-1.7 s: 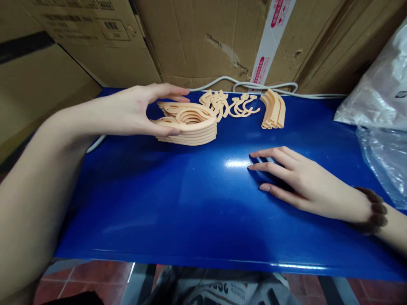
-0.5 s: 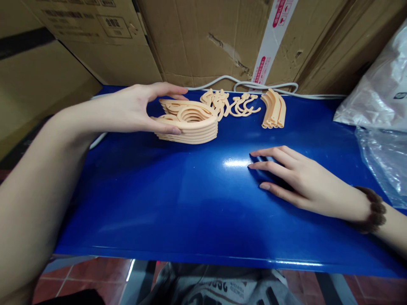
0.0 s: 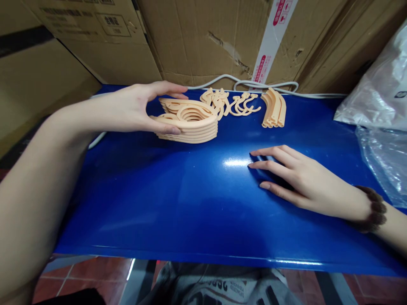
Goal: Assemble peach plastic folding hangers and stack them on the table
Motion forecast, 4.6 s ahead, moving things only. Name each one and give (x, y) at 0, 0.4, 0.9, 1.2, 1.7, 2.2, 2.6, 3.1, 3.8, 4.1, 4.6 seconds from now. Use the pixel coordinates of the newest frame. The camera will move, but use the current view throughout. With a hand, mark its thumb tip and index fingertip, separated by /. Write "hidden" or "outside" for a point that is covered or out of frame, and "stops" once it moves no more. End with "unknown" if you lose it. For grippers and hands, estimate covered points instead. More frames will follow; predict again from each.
peach curved hanger arm: (283, 106) (283, 106) (283, 106) (283, 106) (283, 106) (285, 109) (295, 121) (264, 178) (229, 184) (227, 185) (238, 177)
peach curved hanger arm: hidden hidden hidden hidden hidden hidden (284, 108) (284, 108) (284, 108) (286, 110) (286, 161)
left hand: (185, 128)/(186, 90) (231, 162)/(244, 122) (238, 178)/(242, 153) stops
right hand: (264, 184)/(249, 169) (268, 173)/(258, 155) (272, 164)/(263, 153) (277, 154)/(269, 145) (281, 127)/(282, 103) (280, 128)/(280, 110) (288, 143)/(284, 133) (258, 211)/(255, 189) (296, 104)/(294, 102) (290, 120)/(290, 115) (301, 178)/(294, 175)

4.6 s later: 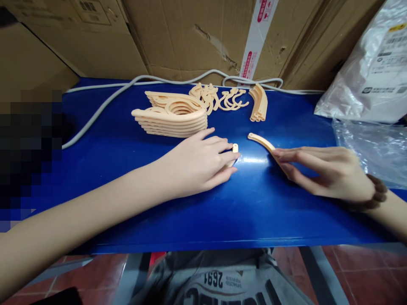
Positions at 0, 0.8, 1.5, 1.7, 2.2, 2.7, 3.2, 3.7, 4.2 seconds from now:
peach curved hanger arm: (228, 165) (218, 158) (217, 157) (217, 158) (217, 158) (214, 166) (214, 160) (216, 151) (216, 147)
peach curved hanger arm: (272, 150) (259, 155) (260, 160) stops
peach hanger hook: hidden hidden (240, 105) (240, 105) (239, 97) (246, 79) (250, 110) (247, 118) (250, 117)
left hand: (234, 166)/(236, 158) (224, 159)/(222, 154) (224, 159)/(218, 160) (223, 159)/(218, 160) (224, 160)/(219, 161) (221, 163)/(212, 165) (221, 158)/(213, 155) (217, 151)/(211, 147) (219, 148)/(209, 153)
right hand: (285, 164)/(279, 162) (264, 160)/(261, 164) (258, 119)/(257, 118) (254, 95)/(254, 97) (241, 94)/(245, 96) (248, 91)/(250, 91) (238, 124)/(239, 128) (237, 129)/(241, 128) (239, 129)/(241, 118)

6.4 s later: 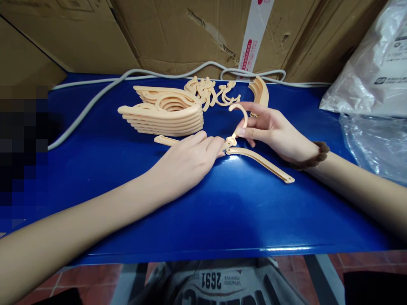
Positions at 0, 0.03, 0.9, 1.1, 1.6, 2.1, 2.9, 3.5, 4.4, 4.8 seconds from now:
peach curved hanger arm: (193, 147) (193, 147) (191, 145) (190, 147) (209, 160) (208, 162) (202, 166) (201, 169) stops
peach curved hanger arm: (261, 160) (261, 160) (261, 160) (261, 160) (261, 160) (245, 150) (251, 154) (247, 154) (245, 156) (245, 157)
peach hanger hook: (245, 119) (245, 120) (250, 119) (249, 122) (247, 123) (244, 115) (236, 117) (239, 123) (241, 123) (243, 125)
left hand: (224, 153)/(219, 149) (224, 153)/(219, 149) (220, 153)/(216, 151) (218, 153)/(217, 150) (232, 155)/(229, 155) (237, 142)/(233, 142) (235, 137)/(234, 142) (236, 141)/(244, 140) (236, 147)/(240, 150) (238, 148)/(241, 151)
right hand: (234, 134)/(228, 108) (234, 134)/(228, 107) (238, 133)/(229, 102) (236, 136)/(227, 104) (232, 143)/(227, 106) (248, 152)/(248, 150) (255, 151)/(246, 151) (241, 158)/(244, 156) (242, 162)/(240, 160) (241, 162)/(249, 169)

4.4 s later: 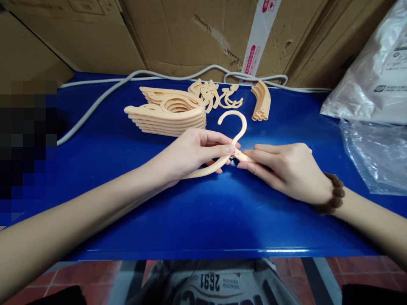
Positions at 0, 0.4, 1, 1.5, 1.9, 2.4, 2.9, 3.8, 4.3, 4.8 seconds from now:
peach curved hanger arm: (203, 172) (204, 172) (219, 159) (187, 161) (187, 161) (186, 161) (239, 173) (250, 168) (249, 166) (242, 167)
peach curved hanger arm: (247, 158) (247, 159) (253, 165) (263, 157) (259, 138) (258, 135) (262, 123) (253, 136) (251, 135) (259, 136)
peach hanger hook: (244, 126) (245, 128) (248, 135) (255, 145) (252, 135) (251, 132) (254, 127) (250, 145) (249, 144) (251, 141)
left hand: (238, 149)/(241, 152) (240, 150)/(242, 154) (237, 157)/(237, 163) (236, 172)/(225, 167) (236, 167)/(224, 163) (239, 169)/(227, 164) (241, 177)/(230, 171) (239, 142)/(231, 136) (200, 84)/(192, 87) (205, 91)/(195, 88)
right hand: (243, 164)/(241, 162) (242, 164)/(249, 171) (241, 168)/(245, 167) (245, 175)/(260, 152) (258, 156)/(264, 131) (251, 159)/(246, 148) (261, 146)/(259, 149) (268, 141)/(261, 144) (260, 145)/(256, 144) (239, 172)/(243, 171)

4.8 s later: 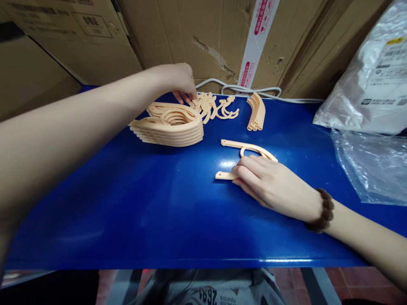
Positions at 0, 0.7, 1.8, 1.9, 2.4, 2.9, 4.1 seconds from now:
peach curved hanger arm: (237, 176) (232, 178) (238, 171) (236, 172) stops
peach curved hanger arm: (251, 147) (253, 148) (258, 141) (258, 141) (259, 135) (260, 137) (255, 141)
small peach hanger clip: (195, 103) (196, 94) (217, 160) (217, 160) (215, 164) (214, 164) (217, 167)
left hand: (203, 102)/(193, 99) (204, 88)/(196, 92) (219, 163)/(204, 175) (219, 164)/(203, 176) (214, 168)/(207, 172) (213, 167)/(208, 172) (222, 175)/(206, 170)
right hand: (233, 181)/(238, 180) (235, 183)/(234, 177) (239, 176)/(231, 166) (240, 177)/(229, 165) (241, 173)/(229, 160) (243, 175)/(230, 161) (239, 178)/(230, 164)

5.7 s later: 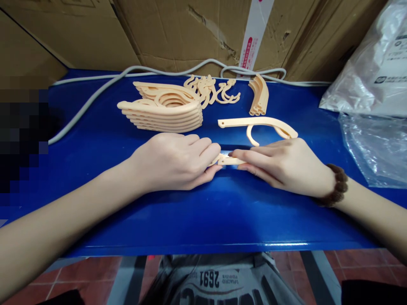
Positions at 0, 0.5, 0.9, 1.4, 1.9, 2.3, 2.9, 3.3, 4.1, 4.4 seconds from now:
peach curved hanger arm: (237, 162) (236, 162) (235, 163) (235, 163) (235, 163) (237, 164) (243, 157) (245, 169) (247, 179) (245, 185)
peach curved hanger arm: (259, 121) (258, 122) (256, 125) (255, 125) (256, 123) (258, 127) (246, 125) (246, 141) (246, 148) (251, 139)
peach hanger hook: (249, 133) (248, 133) (246, 135) (246, 136) (247, 134) (249, 138) (238, 135) (241, 152) (243, 159) (243, 148)
small peach hanger clip: (216, 160) (213, 161) (213, 162) (211, 163) (212, 165) (210, 166) (207, 164) (211, 172) (207, 180) hidden
left hand: (219, 162)/(202, 161) (218, 160)/(199, 162) (218, 162)/(200, 163) (220, 169)/(203, 166) (219, 168)/(201, 170) (223, 171)/(202, 170) (219, 163)/(206, 166) (222, 171)/(209, 174) (211, 178)/(207, 183) (210, 174)/(214, 181)
right hand: (242, 166)/(230, 154) (240, 166)/(230, 155) (241, 167)/(229, 156) (241, 166)/(230, 156) (241, 166)/(229, 155) (243, 169)/(230, 154) (256, 163)/(242, 149) (263, 139)/(258, 145) (251, 151)/(249, 148) (253, 144)/(250, 136)

